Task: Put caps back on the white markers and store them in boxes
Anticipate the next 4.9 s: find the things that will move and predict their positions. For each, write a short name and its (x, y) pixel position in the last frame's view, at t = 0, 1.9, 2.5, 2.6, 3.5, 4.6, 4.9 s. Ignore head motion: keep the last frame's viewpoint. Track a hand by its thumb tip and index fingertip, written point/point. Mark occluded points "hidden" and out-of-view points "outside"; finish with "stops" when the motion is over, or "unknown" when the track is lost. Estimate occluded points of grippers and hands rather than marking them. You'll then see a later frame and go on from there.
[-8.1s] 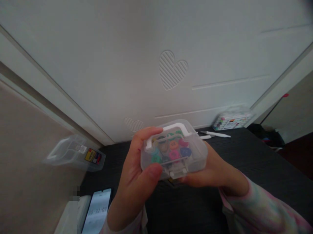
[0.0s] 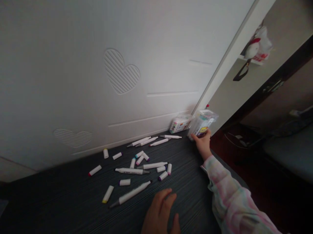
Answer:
clear plastic box full of colored markers: (202, 125) (195, 133) stops
empty clear plastic marker box with yellow label: outside outside outside outside outside (86, 199) (123, 196)
left hand: (168, 214)/(175, 197) (177, 220)/(173, 190) (168, 217)/(173, 198) (151, 202)/(154, 184) outside unknown
right hand: (198, 130)/(201, 126) (181, 145)/(191, 133) (166, 160)/(168, 153) (166, 162)/(167, 155) (167, 160)/(167, 154) (168, 160)/(167, 156) (165, 206)/(156, 177)

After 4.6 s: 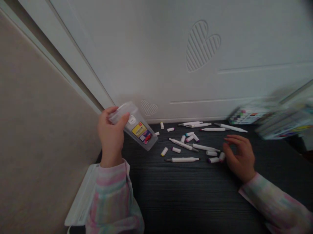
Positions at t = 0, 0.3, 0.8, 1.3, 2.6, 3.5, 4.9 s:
empty clear plastic marker box with yellow label: (158, 142) (185, 151) (196, 164) (187, 169) (145, 141) (140, 134) (144, 135)
right hand: (224, 144)/(223, 141) (218, 176)/(212, 152) (204, 195)/(198, 157) (197, 202)/(198, 166) (204, 176)/(207, 157) (202, 172)/(200, 156) (201, 172)/(199, 156)

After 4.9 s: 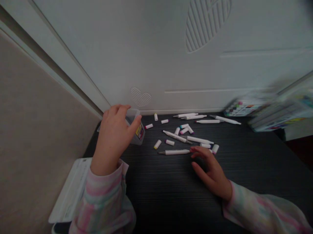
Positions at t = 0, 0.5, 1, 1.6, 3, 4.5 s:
left hand: (139, 116)/(131, 106) (140, 116)/(132, 107) (139, 118)/(130, 106) (137, 122)/(133, 110) (141, 123)/(136, 109) (136, 123)/(138, 109)
right hand: (194, 164)/(193, 149) (194, 164)/(192, 150) (193, 163)/(191, 149) (193, 163)/(190, 151) (190, 164)/(185, 156) (185, 169)/(181, 168)

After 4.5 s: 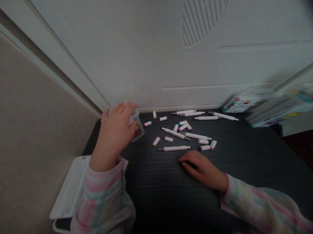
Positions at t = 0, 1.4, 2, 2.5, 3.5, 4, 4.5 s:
left hand: (134, 121)/(136, 106) (140, 117)/(129, 103) (141, 118)/(131, 103) (143, 118)/(134, 103) (147, 120)/(139, 104) stops

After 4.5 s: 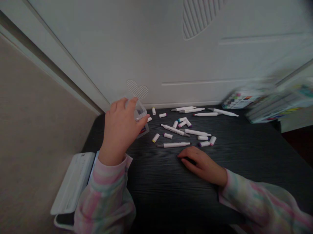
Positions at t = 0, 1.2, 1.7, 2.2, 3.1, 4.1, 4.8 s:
left hand: (146, 115)/(137, 99) (147, 115)/(138, 99) (149, 116)/(141, 100) (152, 116)/(143, 100) stops

